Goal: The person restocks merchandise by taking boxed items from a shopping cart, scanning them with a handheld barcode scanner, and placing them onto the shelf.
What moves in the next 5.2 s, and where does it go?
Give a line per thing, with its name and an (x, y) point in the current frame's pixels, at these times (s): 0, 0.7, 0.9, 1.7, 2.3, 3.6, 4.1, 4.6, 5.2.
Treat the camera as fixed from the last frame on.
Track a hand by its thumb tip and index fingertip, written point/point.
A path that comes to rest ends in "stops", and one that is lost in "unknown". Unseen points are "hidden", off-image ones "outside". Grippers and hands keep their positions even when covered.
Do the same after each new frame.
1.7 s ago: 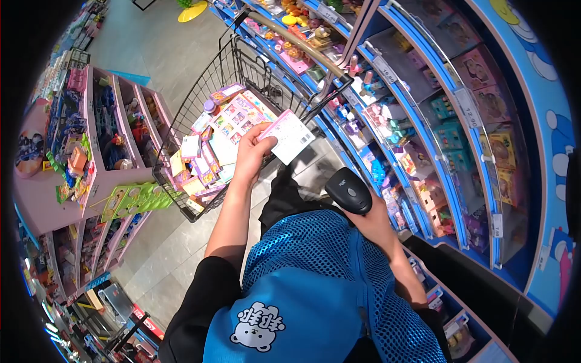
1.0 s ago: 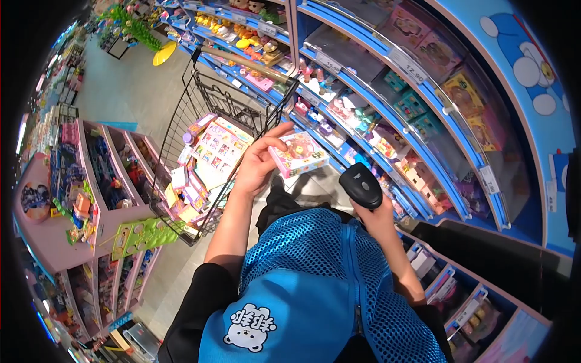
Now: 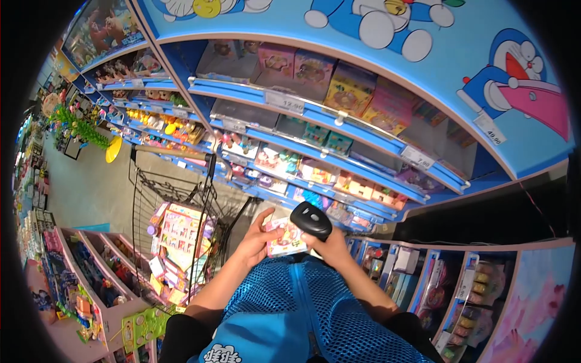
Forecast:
black handheld barcode scanner: (310, 221) (322, 222) (323, 223) (326, 239) (322, 243) (318, 239) (312, 242) (321, 245) (318, 244)
pink toy box: (285, 236) (283, 216) (277, 181) (294, 63) (278, 57) (289, 63) (279, 61) stops
left hand: (281, 230)/(276, 211) (278, 223)/(275, 206) (268, 192)/(265, 173) (281, 74)/(291, 67) (303, 75)/(317, 62) (296, 77)/(310, 58) (288, 81)/(294, 69) (304, 69)/(294, 49) (302, 75)/(286, 56)
right hand: (302, 237)/(304, 228) (312, 236)/(315, 230) (316, 237)/(320, 227) (319, 250)/(325, 238) (317, 256)/(323, 245) (313, 252)/(318, 241) (310, 254)/(316, 240) (317, 258)/(322, 246) (315, 256)/(320, 246)

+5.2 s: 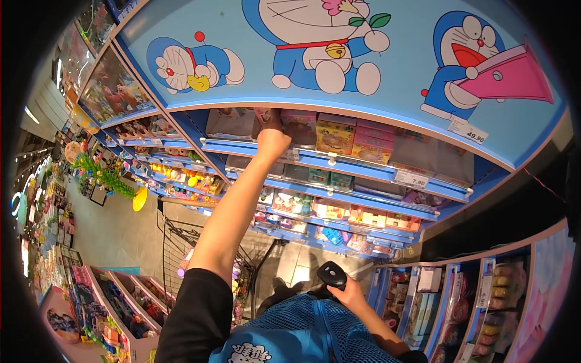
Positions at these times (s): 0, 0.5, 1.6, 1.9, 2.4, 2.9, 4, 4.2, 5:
black handheld barcode scanner: (331, 275) (331, 270) (338, 275) (337, 275) (336, 276) (338, 275) (306, 282) (284, 286) (238, 313)
pink toy box: (270, 116) (283, 117) (299, 126) (301, 126) (298, 125) (298, 126) (286, 129) stops
left hand: (294, 125)/(277, 110) (303, 128)/(310, 111) (304, 119)/(303, 104) (306, 131)/(305, 114) (299, 117)/(284, 102) (297, 119)/(287, 108) (178, 290)/(175, 285) (191, 327)/(186, 324) (195, 309)/(184, 311)

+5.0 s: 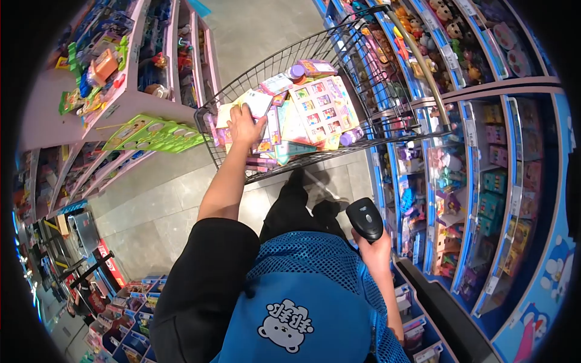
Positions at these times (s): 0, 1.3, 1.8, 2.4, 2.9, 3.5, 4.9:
black handheld barcode scanner: (365, 219) (349, 190) (349, 187) (343, 189) (338, 195) (372, 206) (446, 248)
light blue and pink toy box: (255, 103) (297, 138) (303, 139) (300, 136) (313, 144) (354, 143) (425, 243)
left hand: (265, 120)/(245, 107) (281, 121)/(305, 121) (273, 107)/(320, 122) (289, 126)/(290, 122) (302, 134)/(305, 126) (334, 148)/(343, 128) (418, 247)/(424, 237)
right hand: (354, 232)/(361, 220) (339, 207)/(347, 186) (337, 205)/(349, 183) (330, 208)/(342, 184) (327, 211)/(339, 191) (364, 224)/(379, 205) (437, 252)/(446, 244)

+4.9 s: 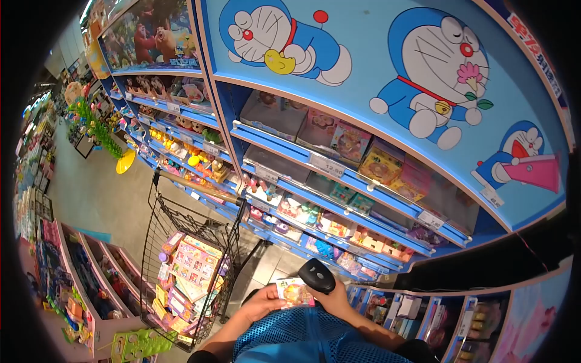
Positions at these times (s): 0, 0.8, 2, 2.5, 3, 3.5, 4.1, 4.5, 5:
black handheld barcode scanner: (317, 276) (295, 257) (324, 279) (322, 279) (323, 278) (324, 277) (324, 277) (325, 278) (325, 285)
light blue and pink toy box: (295, 292) (270, 170) (388, 172) (389, 172) (388, 171) (384, 171) stops
left hand: (286, 302)/(293, 288) (253, 181)/(255, 162) (380, 174)/(386, 162) (381, 171)/(387, 164) (371, 167)/(390, 165) (374, 169)/(383, 159) (376, 171)/(379, 163) (367, 178)/(375, 165) (246, 221)/(247, 206)
right hand: (307, 290)/(314, 273) (288, 270)/(296, 253) (312, 290)/(324, 279) (313, 290)/(322, 279) (315, 289)/(324, 279) (316, 289)/(325, 279) (316, 289)/(325, 278) (317, 290)/(326, 280) (319, 296)/(324, 286)

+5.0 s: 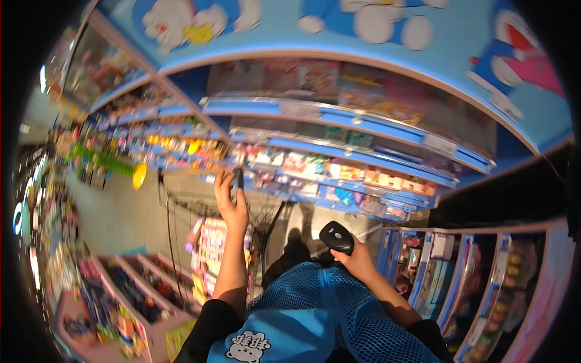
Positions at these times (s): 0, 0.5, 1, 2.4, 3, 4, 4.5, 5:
black handheld barcode scanner: (337, 238) (287, 254) (250, 270) (243, 267) (242, 253) (278, 251) (293, 256) (311, 256)
yellow toy box: hidden hidden (211, 307) (201, 304) (207, 280) (206, 264) (241, 243) (270, 236)
left hand: (238, 191)/(233, 175) (239, 287)/(239, 291) (229, 287)/(235, 288) (219, 310)/(216, 308) (212, 281)/(210, 268) (201, 269)/(231, 246) (223, 244)/(263, 223) (246, 238)/(286, 220)
right hand: (332, 251)/(337, 238) (291, 268)/(286, 253) (253, 282)/(251, 270) (247, 278)/(242, 265) (245, 267)/(241, 251) (278, 264)/(276, 247) (294, 270)/(294, 254) (315, 271)/(316, 254)

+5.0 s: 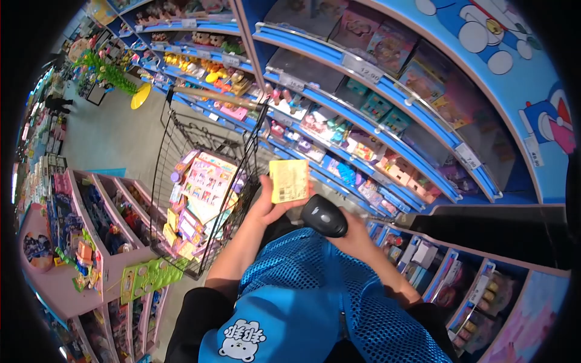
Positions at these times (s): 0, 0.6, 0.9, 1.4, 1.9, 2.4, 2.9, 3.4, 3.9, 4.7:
black handheld barcode scanner: (324, 216) (323, 195) (328, 190) (342, 191) (356, 203) (360, 227) (359, 241) (358, 244) stops
yellow toy box: (289, 181) (299, 175) (304, 181) (317, 130) (353, 98) (372, 80) (388, 39) (390, 47) (388, 51) (386, 46)
left hand: (258, 176)/(303, 172) (299, 174)/(310, 153) (310, 176)/(309, 164) (311, 117)/(310, 114) (348, 92)/(350, 77) (367, 61)/(366, 60) (382, 45)/(384, 31) (385, 37)/(381, 25) (388, 49)/(385, 32) (393, 51)/(389, 32)
right hand: (323, 232)/(329, 215) (316, 212)/(324, 192) (320, 206)/(328, 187) (333, 207)/(342, 190) (349, 218)/(359, 199) (355, 235)/(359, 231) (353, 250)/(356, 246) (353, 251)/(356, 249) stops

